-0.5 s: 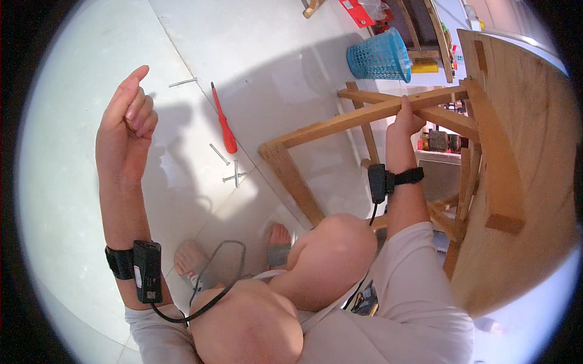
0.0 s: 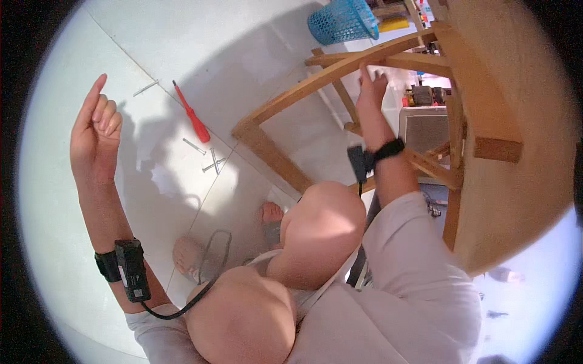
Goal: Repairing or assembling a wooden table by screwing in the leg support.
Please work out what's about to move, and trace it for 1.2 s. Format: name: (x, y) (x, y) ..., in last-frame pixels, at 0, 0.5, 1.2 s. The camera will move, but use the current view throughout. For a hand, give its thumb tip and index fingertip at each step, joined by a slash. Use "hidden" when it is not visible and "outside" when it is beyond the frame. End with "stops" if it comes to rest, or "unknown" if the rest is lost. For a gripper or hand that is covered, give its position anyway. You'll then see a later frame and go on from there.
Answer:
left hand: (97, 95)/(108, 75) (140, 73)/(153, 60) (213, 64)/(230, 53)
right hand: (362, 65)/(377, 69) (390, 165)/(389, 166) (423, 162)/(418, 160)

